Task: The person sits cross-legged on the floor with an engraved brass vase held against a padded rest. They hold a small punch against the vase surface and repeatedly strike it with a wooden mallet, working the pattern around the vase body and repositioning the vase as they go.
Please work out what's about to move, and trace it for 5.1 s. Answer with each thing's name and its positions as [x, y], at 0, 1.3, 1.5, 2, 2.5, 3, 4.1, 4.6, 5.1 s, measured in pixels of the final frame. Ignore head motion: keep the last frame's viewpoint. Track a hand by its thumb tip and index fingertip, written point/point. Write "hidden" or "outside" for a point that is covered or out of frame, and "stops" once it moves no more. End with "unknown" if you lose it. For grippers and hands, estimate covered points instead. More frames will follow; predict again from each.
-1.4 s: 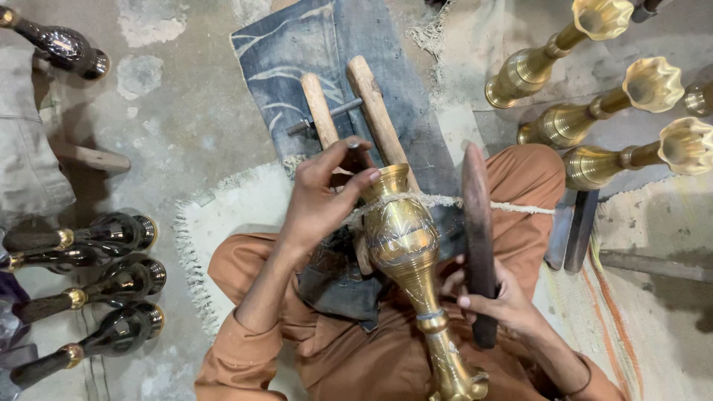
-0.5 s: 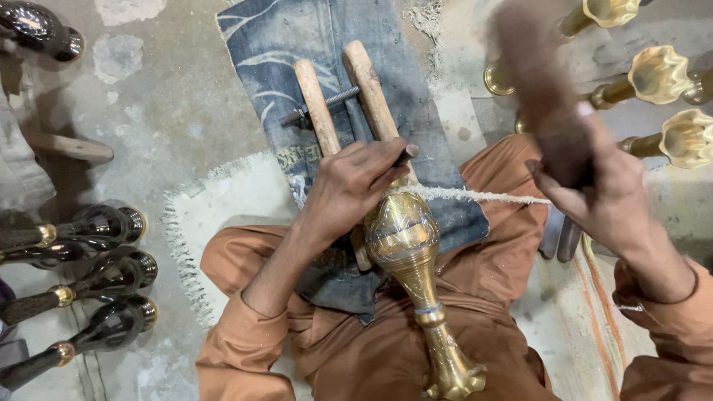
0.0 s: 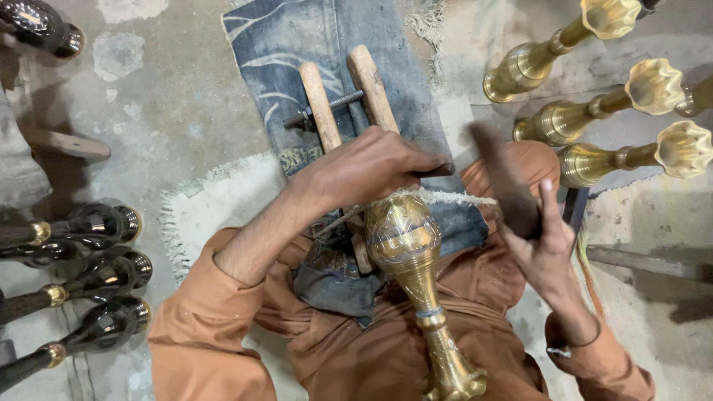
dark wooden mallet stick: [507, 184] [497, 158] [531, 145] [632, 79] [491, 74] [420, 102] [530, 162] [529, 135] [474, 127]
small metal punch: [437, 170] [415, 154] [410, 157] [406, 157] [389, 158] [363, 171] [415, 164] [418, 163] [349, 173]
left hand: [416, 183]/[450, 161] [409, 174]/[419, 141] [407, 176]/[420, 135] [404, 174]/[416, 140] [392, 173]/[388, 152] [383, 172]/[371, 163] [405, 181]/[418, 148] [411, 180]/[421, 151] [377, 172]/[365, 163]
right hand: [499, 219]/[549, 182] [536, 193]/[546, 144] [551, 188]/[579, 135] [582, 150]/[673, 76] [537, 145]/[544, 48] [515, 136]/[470, 54] [554, 181]/[597, 131] [539, 182]/[572, 121] [570, 147]/[531, 95]

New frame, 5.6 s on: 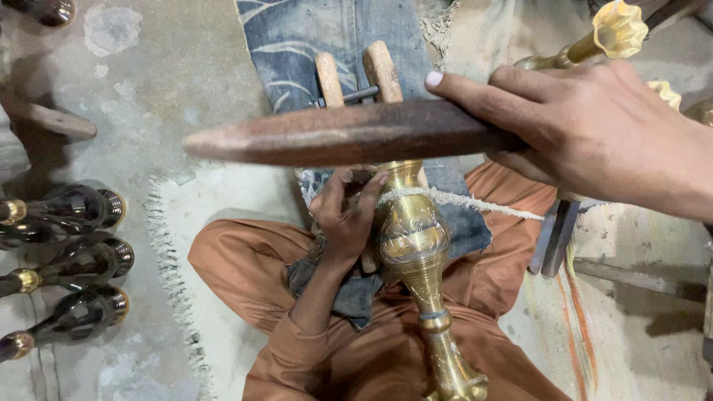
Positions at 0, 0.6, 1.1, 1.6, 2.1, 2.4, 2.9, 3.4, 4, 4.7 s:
engraved brass vase: [419, 263] [419, 263] [419, 263] [419, 263] [419, 263] [419, 263] [419, 263] [419, 263] [413, 260] [280, 332]
dark wooden mallet stick: [379, 131] [526, 140] [488, 185] [505, 157] [503, 84] [425, 96] [426, 130] [456, 158] [478, 144] [455, 133]
small metal punch: [356, 177] [416, 169] [407, 164] [397, 158] [379, 172] [372, 176] [363, 240] [356, 292] [395, 300] [198, 390]
left hand: [381, 176]/[373, 169] [407, 186]/[417, 158] [408, 182]/[419, 169] [401, 178]/[404, 147] [390, 180]/[388, 160] [384, 183]/[381, 170] [377, 178]/[365, 168] [360, 290]/[367, 297] [437, 319]/[422, 283] [226, 374]/[220, 388]
right hand: [487, 154]/[425, 71] [538, 181]/[569, 120] [531, 209]/[541, 171] [574, 183]/[571, 135] [549, 150]/[579, 55] [540, 138]/[531, 52] [517, 117]/[416, 89] [478, 228]/[476, 190] [460, 213]/[455, 175] [438, 182]/[436, 144]

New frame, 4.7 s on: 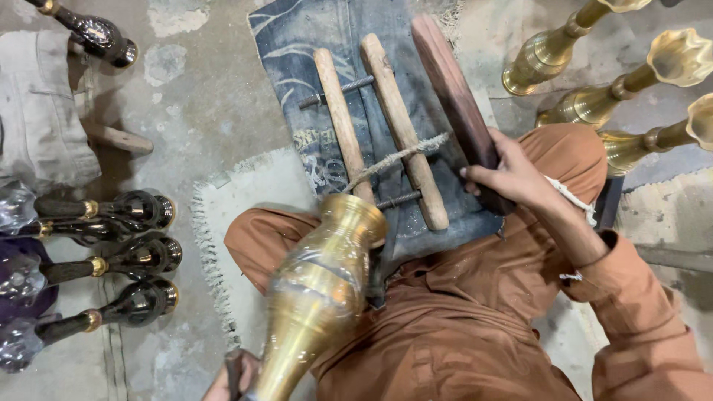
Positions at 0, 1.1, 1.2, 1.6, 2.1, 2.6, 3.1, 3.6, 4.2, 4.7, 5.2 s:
engraved brass vase: [303, 317] [214, 113] [212, 112] [212, 109] [216, 102] stops
engraved brass vase: [560, 40] [560, 40] [560, 40] [560, 40] [562, 41] [531, 51] [373, 118] [376, 127] stops
dark wooden mallet stick: [459, 114] [476, 299] [496, 302] [496, 302] [496, 302] [496, 302] [496, 302] [496, 302] [496, 302] [492, 309] [594, 189]
small metal punch: [234, 373] hidden hidden [182, 122] [287, 198] [383, 234] [380, 290] [361, 260] [337, 224] [355, 117] [401, 120]
frayed white rope: [423, 146] [423, 146] [423, 146] [423, 146] [423, 146] [449, 189] [437, 243] [436, 221] [448, 209] stops
left hand: [258, 359]/[254, 373] [191, 62]/[210, 83] [184, 58]/[210, 81] [181, 67]/[205, 88] [311, 181]/[303, 183] [376, 234]/[376, 215] [373, 281]/[378, 259] [375, 240]/[374, 222] [330, 235]/[330, 217] [378, 138]/[359, 103] [401, 137]/[408, 97]
right hand: [454, 169]/[450, 132] [482, 325]/[475, 293] [514, 305]/[502, 289] [566, 45]/outside outside [503, 114]/[514, 64] [404, 203]/[376, 200] [452, 222]/[439, 190] [490, 280]/[482, 266] [535, 346]/[524, 314] [576, 260]/[573, 228]

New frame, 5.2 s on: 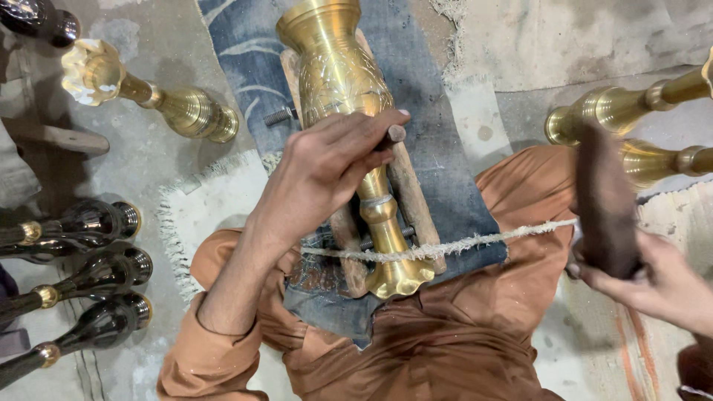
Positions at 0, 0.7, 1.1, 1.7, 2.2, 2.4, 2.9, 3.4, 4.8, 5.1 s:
dark wooden mallet stick: [605, 200] [566, 87] [434, 68] [460, 128] [584, 135] [538, 150] [488, 127] [404, 89] [420, 181] [437, 179]
small metal punch: [392, 137] [385, 141] [347, 170] [385, 158] [420, 146] [415, 145] [351, 154] [344, 148] hidden hidden
left hand: [391, 155]/[401, 110] [371, 159]/[379, 135] [365, 166]/[351, 155] [358, 168]/[350, 163] [396, 157]/[422, 133] [393, 166]/[417, 122] [367, 159]/[355, 133] [363, 155]/[351, 144] [357, 179]/[337, 165] [375, 190]/[363, 173]
right hand: [578, 274]/[578, 239] [566, 153]/[599, 72] [590, 121]/[536, 89] [553, 149]/[513, 74] [536, 191]/[579, 156] [513, 214]/[536, 190] [570, 175]/[579, 110] [552, 116]/[554, 39] [551, 130]/[483, 101] [545, 148]/[501, 110]

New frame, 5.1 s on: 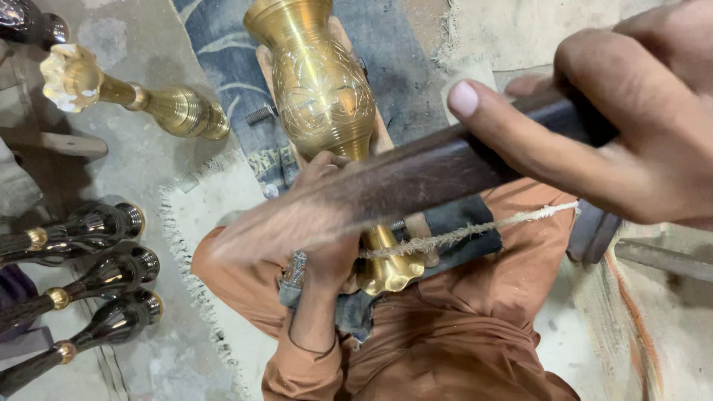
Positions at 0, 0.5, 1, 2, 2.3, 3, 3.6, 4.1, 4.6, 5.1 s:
dark wooden mallet stick: [418, 176] [413, 202] [451, 137] [397, 61] [444, 103] [562, 67] [515, 94] [505, 95] [618, 57] [486, 83]
small metal punch: hidden hidden hidden [340, 146] [360, 135] [389, 119] [360, 112] [359, 128] [370, 122] [387, 125]
left hand: [368, 182]/[355, 167] [348, 183]/[324, 168] [333, 172]/[324, 175] [348, 158]/[338, 162] [367, 140]/[360, 111] [373, 141]/[374, 125] [377, 146]/[369, 94] [371, 149]/[362, 112] [381, 145]/[368, 99] [395, 147]/[389, 100]
right hand: [537, 135]/[485, 98] [559, 134]/[503, 108] [552, 70]/[590, 130] [552, 108]/[537, 45] [535, 116]/[531, 54] [502, 133]/[544, 71] [507, 161]/[547, 115] [537, 145]/[565, 100] [588, 118]/[632, 61] [555, 107]/[606, 36]

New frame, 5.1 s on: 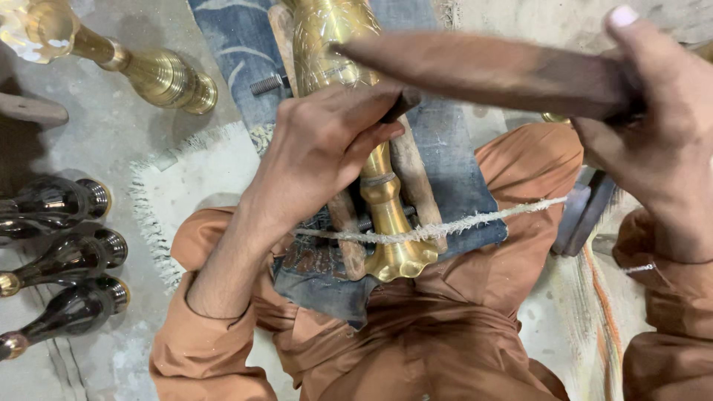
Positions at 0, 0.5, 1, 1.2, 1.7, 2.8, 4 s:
dark wooden mallet stick: [496, 72] [595, 67] [638, 112] [644, 120] [571, 168] [503, 118] [432, 58]
small metal punch: [399, 107] [420, 110] [430, 134] [424, 137] [440, 158] hidden [356, 114]
left hand: [404, 130]/[403, 80] [404, 135]/[425, 89] [400, 144]/[439, 120] [405, 148]/[432, 119] [404, 151]/[405, 148] [395, 143]/[411, 110] [372, 119]/[354, 87]
right hand: [558, 102]/[623, 32] [541, 121]/[638, 66] [529, 151]/[579, 128] [536, 141]/[612, 102] [518, 168]/[549, 160] [575, 117]/[626, 76] [572, 40]/outside

